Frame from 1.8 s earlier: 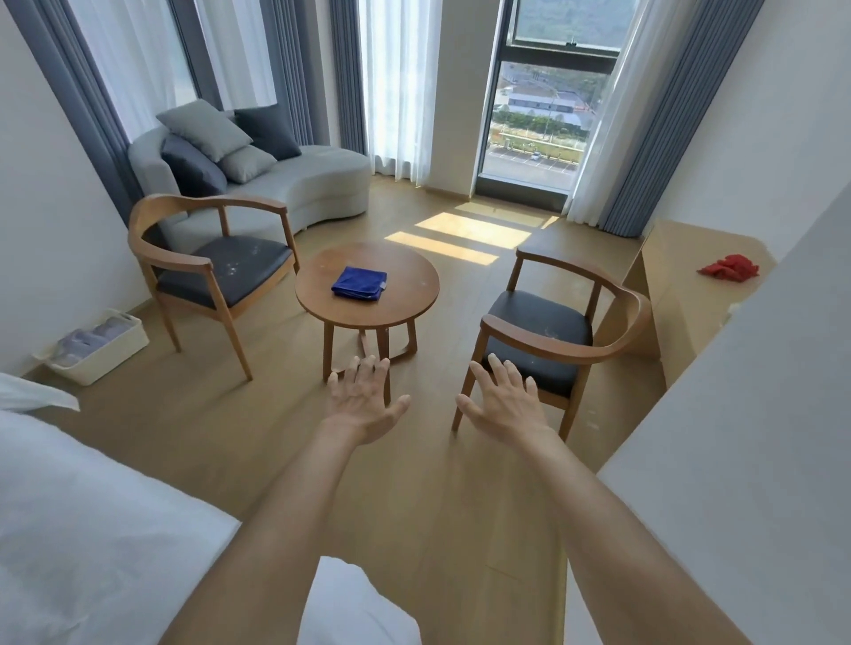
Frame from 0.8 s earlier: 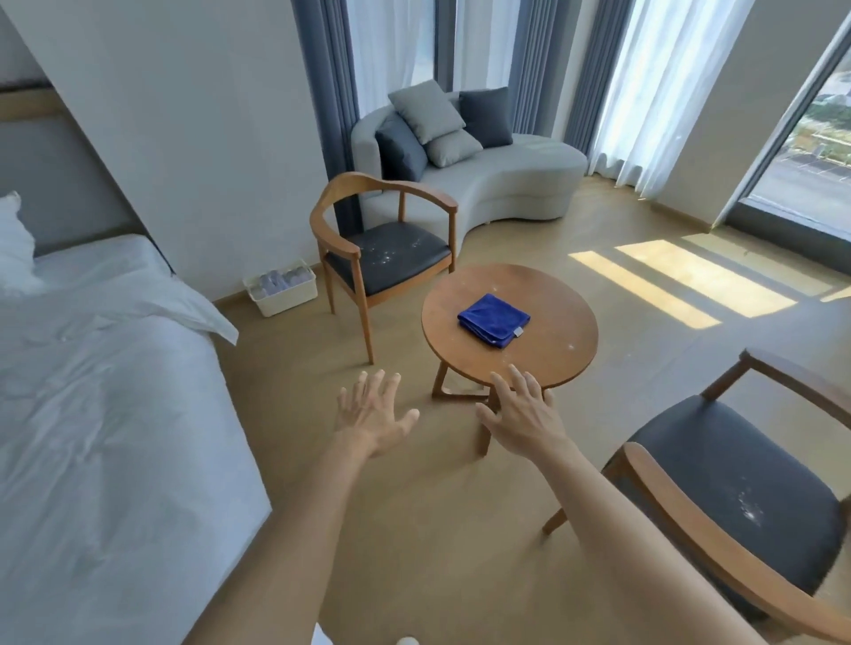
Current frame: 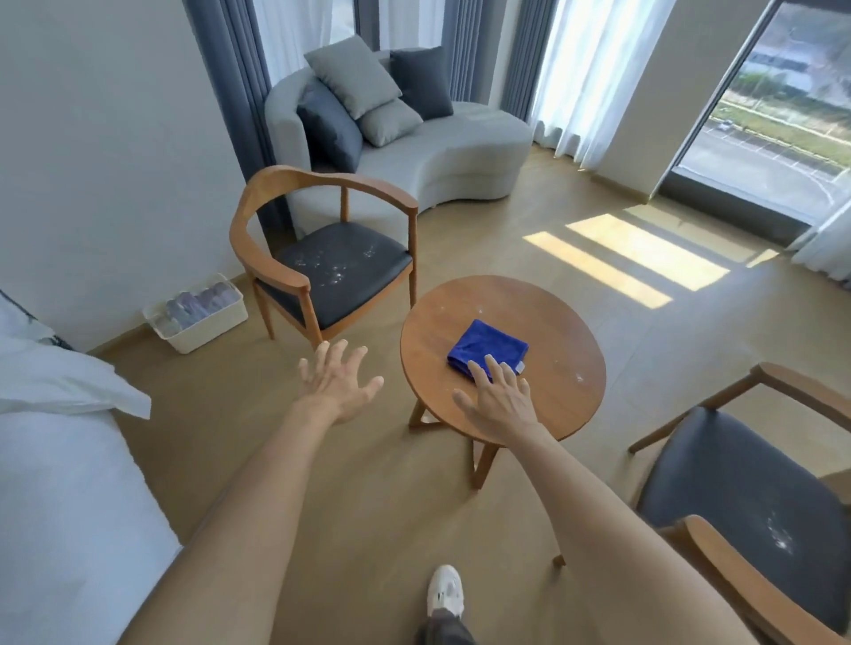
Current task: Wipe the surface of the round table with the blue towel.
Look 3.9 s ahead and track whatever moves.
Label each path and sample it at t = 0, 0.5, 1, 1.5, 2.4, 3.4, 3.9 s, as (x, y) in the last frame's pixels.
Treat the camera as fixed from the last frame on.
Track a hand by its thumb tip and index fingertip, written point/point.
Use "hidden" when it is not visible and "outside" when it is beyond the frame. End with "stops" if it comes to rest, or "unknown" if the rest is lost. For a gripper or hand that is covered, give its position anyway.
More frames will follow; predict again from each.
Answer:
blue towel: (487, 350) (487, 350) (487, 350) (489, 353) (486, 358) (479, 367) (475, 353)
left hand: (378, 374)/(363, 343) (423, 288)/(415, 270) (478, 302)/(481, 289) (480, 326)/(486, 318) (459, 334)/(465, 340) (435, 315)/(437, 306) (438, 313)/(437, 306)
right hand: (455, 387)/(471, 360) (477, 309)/(495, 300) (504, 320)/(523, 318) (511, 342)/(519, 331) (512, 370)/(503, 364) (477, 368)/(469, 345) (458, 351)/(463, 335)

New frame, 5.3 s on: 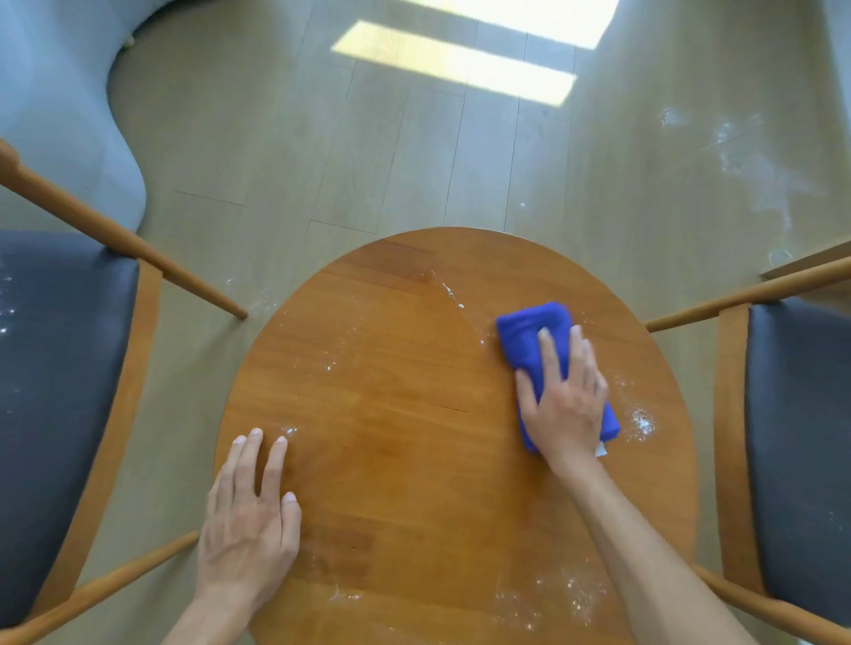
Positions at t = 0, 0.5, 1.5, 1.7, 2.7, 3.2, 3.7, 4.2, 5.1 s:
blue towel: (556, 376) (332, 389) (350, 639) (448, 618) (559, 574) (517, 518) (422, 626) (652, 556) (599, 400)
left hand: (288, 494)/(278, 448) (271, 487)/(268, 450) (279, 468)/(275, 423) (299, 477)/(288, 428) (341, 465)/(339, 413) (349, 463)/(337, 411) (354, 467)/(342, 413) (479, 390)/(467, 337) (479, 392)/(466, 339)
right hand: (524, 369)/(547, 335) (304, 417)/(306, 372) (290, 643)/(263, 600) (405, 596)/(377, 556) (536, 590)/(547, 546) (477, 500)/(526, 480) outside/(408, 612) (623, 530)/(675, 518) (574, 399)/(599, 371)

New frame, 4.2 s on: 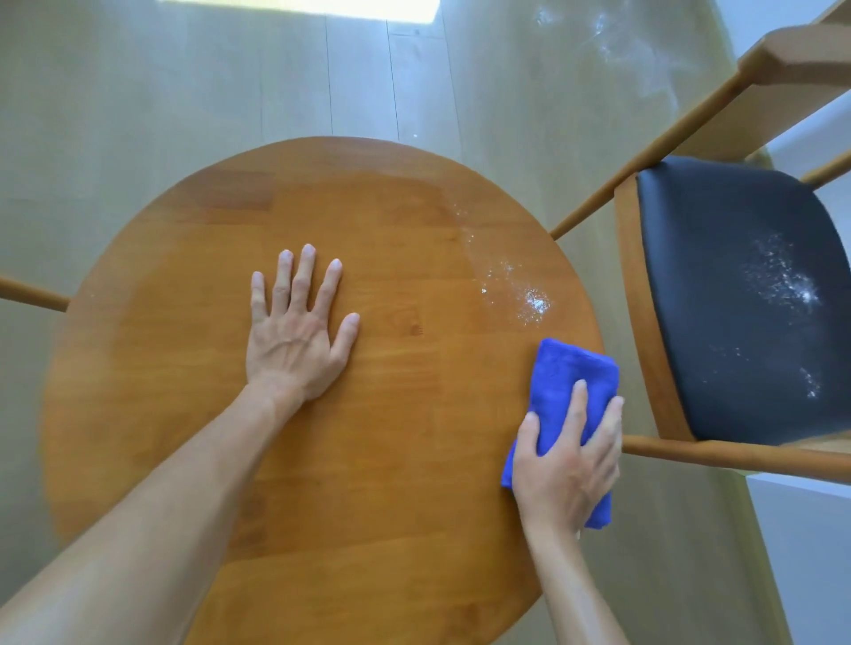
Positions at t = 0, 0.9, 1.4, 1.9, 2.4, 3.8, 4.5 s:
blue towel: (566, 430) (486, 290) (422, 220) (380, 185) (337, 292) (378, 361) (368, 272)
left hand: (353, 312)/(329, 259) (353, 313)/(330, 262) (348, 314)/(325, 266) (328, 304)/(312, 273) (285, 357)/(278, 322) (289, 378)/(283, 344) (291, 370)/(274, 318)
right hand: (536, 413)/(582, 386) (461, 296)/(481, 260) (392, 203)/(429, 177) (377, 167)/(389, 138) (332, 326)/(326, 295) (365, 392)/(358, 355) (327, 286)/(349, 244)

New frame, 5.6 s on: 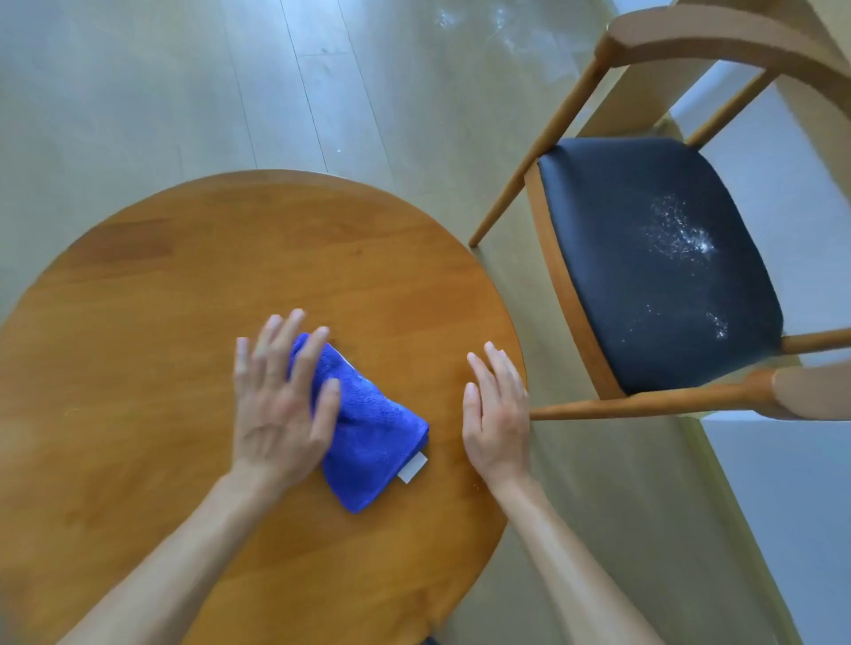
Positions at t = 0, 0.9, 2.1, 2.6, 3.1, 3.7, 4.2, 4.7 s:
blue towel: (352, 423) (103, 458) (127, 614) (219, 585) (298, 560) (166, 495) (191, 499) (320, 501)
left hand: (329, 377)/(318, 333) (137, 433)/(94, 387) (174, 580)/(135, 531) unknown
right hand: (474, 386)/(471, 357) (360, 325)/(367, 287) (251, 334)/(255, 285) (251, 335)/(253, 284) (253, 337)/(254, 287) (257, 334)/(259, 287) (264, 328)/(262, 289) (266, 330)/(265, 289)

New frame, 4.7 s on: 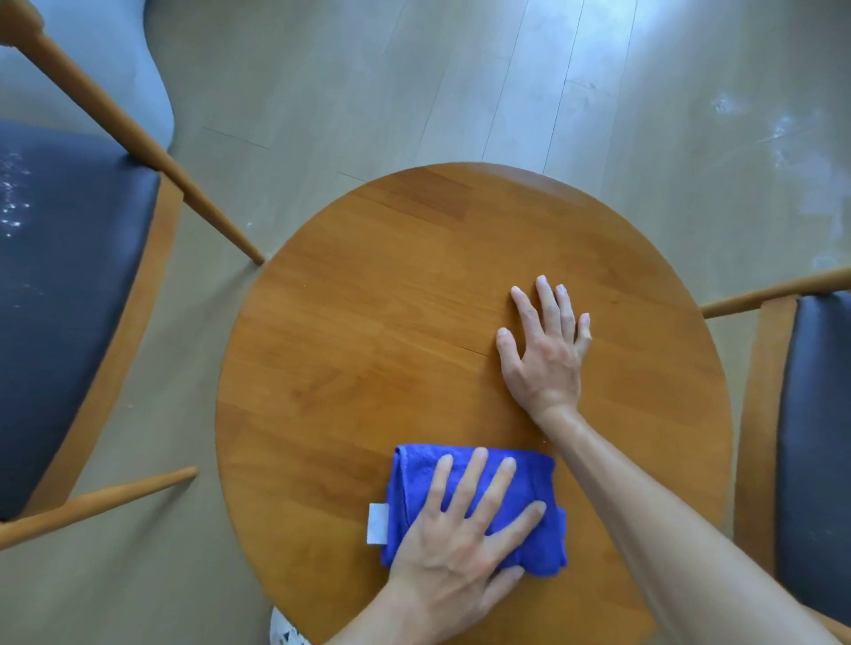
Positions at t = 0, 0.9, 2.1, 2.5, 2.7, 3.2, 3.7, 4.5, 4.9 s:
blue towel: (473, 511) (455, 402) (569, 614) (285, 468) (293, 481) (287, 262) (334, 246) (427, 224) (361, 249)
left hand: (511, 567)/(522, 500) (518, 414)/(489, 360) outside/(605, 609) (344, 475)/(311, 426) (351, 484)/(316, 436) (341, 267)/(310, 221) (372, 278)/(363, 238) (461, 257)/(454, 217) (412, 274)/(378, 235)
right hand: (505, 329)/(517, 291) (632, 404)/(646, 362) (638, 405)/(650, 366) (618, 407)/(633, 367) (433, 379)/(445, 333) (422, 375)/(438, 330) (420, 377)/(434, 330) (422, 381)/(434, 334) (591, 402)/(610, 362)

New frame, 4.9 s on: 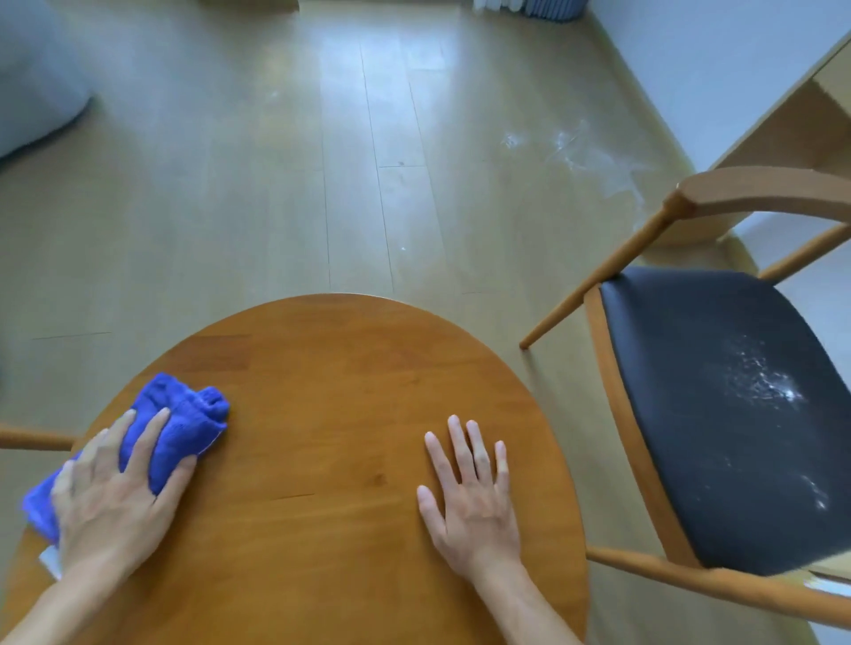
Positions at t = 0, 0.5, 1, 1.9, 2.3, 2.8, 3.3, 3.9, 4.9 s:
blue towel: (129, 455) (394, 337) (167, 399) (327, 471) (550, 529) (195, 630) outside outside hidden
left hand: (191, 456)/(160, 423) (438, 350)/(421, 308) (220, 403)/(192, 374) (380, 460)/(349, 422) (581, 576)/(599, 525) (256, 639)/(227, 572) outside outside unknown
right hand: (426, 489)/(435, 437) (422, 493)/(433, 436) (424, 488)/(431, 436) outside/(433, 612) outside/(432, 628) outside/(433, 616) outside outside unknown

